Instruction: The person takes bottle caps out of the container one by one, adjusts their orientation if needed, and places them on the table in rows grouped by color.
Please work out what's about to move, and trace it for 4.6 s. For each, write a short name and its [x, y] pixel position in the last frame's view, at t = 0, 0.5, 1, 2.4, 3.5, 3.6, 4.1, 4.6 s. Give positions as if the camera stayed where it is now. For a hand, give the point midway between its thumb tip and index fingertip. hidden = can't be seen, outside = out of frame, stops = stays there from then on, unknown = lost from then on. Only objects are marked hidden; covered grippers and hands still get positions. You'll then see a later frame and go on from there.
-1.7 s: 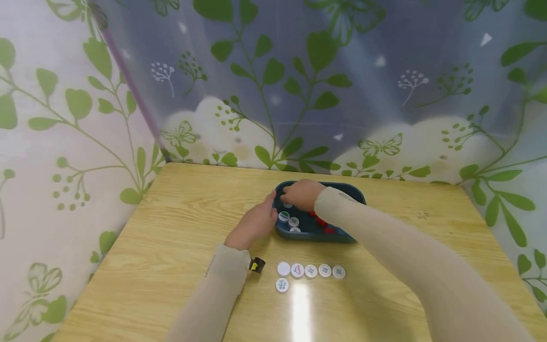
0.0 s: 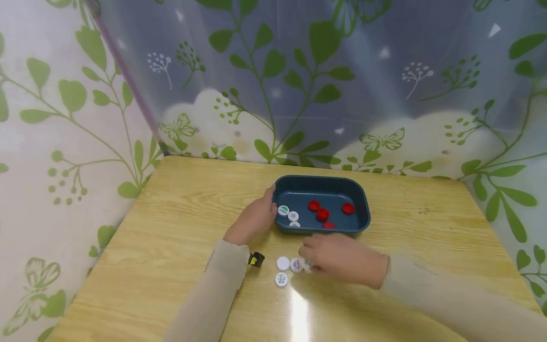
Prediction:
white bottle cap with teal logo: [303, 261] [294, 291] [296, 283] stops
white bottle cap with QR code: [293, 216] [293, 216] [293, 216] [291, 216] [289, 204] [293, 205] [322, 251] [316, 298]
right hand: [307, 256] [297, 285] [300, 275] [291, 214] [292, 200] [293, 200] [322, 251] [318, 292]

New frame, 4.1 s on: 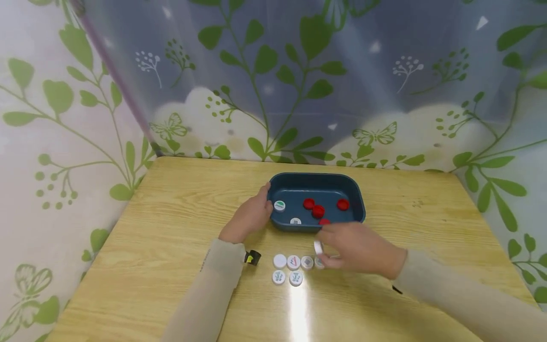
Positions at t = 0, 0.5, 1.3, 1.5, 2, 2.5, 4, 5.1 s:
white bottle cap with QR code: [318, 248] [313, 294] [307, 281] stops
white and green bottle cap: [279, 205] [279, 205] [279, 205] [279, 205] [279, 205] [278, 206] [295, 191] [321, 299]
right hand: [318, 248] [315, 289] [311, 277] [310, 276] [314, 206] [283, 205] [295, 194] [322, 291]

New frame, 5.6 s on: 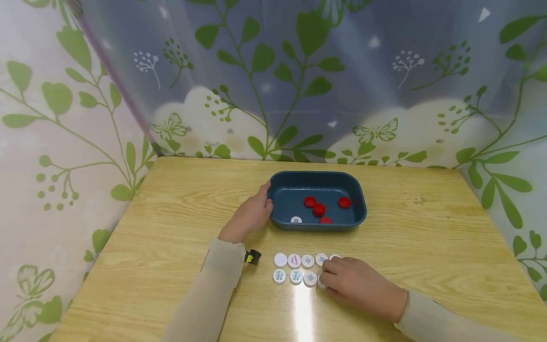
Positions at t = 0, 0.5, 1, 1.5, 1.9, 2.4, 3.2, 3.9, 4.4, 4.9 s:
white bottle cap with QR code: [296, 219] [296, 219] [296, 219] [296, 221] hidden hidden [352, 248] [342, 279] stops
right hand: [322, 280] [324, 268] [315, 204] [295, 217] [290, 215] [285, 210] [346, 248] [339, 276] [339, 275] [332, 212]

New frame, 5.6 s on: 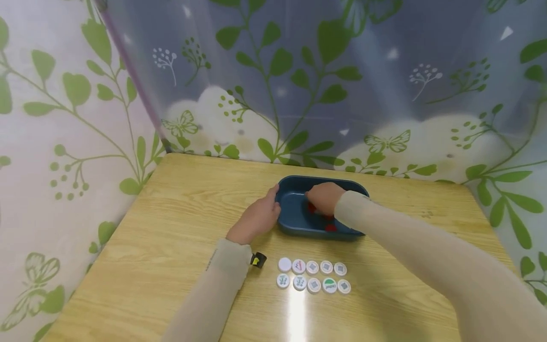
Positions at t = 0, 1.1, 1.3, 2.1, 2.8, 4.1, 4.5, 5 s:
red bottle cap: [312, 208] [295, 200] [296, 201] [281, 311] [283, 296] stops
red bottle cap: [330, 215] [330, 215] [330, 215] [330, 215] [330, 215] [328, 208] [296, 207] [297, 211]
right hand: [312, 206] [293, 202] [294, 208] [285, 307] [285, 299] [323, 209] [295, 210] [292, 212]

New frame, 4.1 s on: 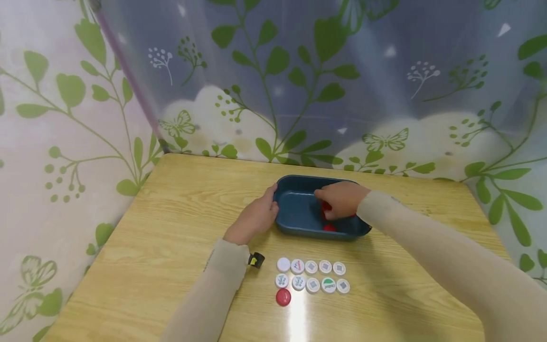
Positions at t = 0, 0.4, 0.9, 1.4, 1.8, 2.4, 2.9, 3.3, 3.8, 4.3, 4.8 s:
red bottle cap: [327, 207] [295, 207] [295, 211] [294, 211] [297, 214] [291, 209] [288, 206] [284, 204] [302, 308] [300, 299] [300, 298]
right hand: [321, 208] [293, 209] [291, 211] [292, 206] [296, 213] [290, 208] [285, 203] [290, 212] [307, 305] [297, 303] [300, 299]

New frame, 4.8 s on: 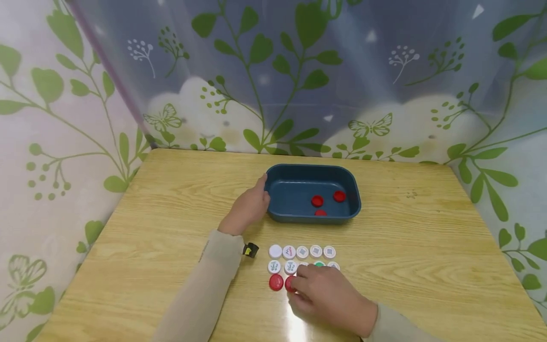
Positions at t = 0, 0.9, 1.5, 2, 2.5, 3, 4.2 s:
red bottle cap: [317, 201] [301, 209] [290, 211] [285, 204] [287, 200] [294, 199] [316, 296]
right hand: [291, 284] [304, 206] [287, 208] [282, 208] [284, 201] [294, 202] [314, 288]

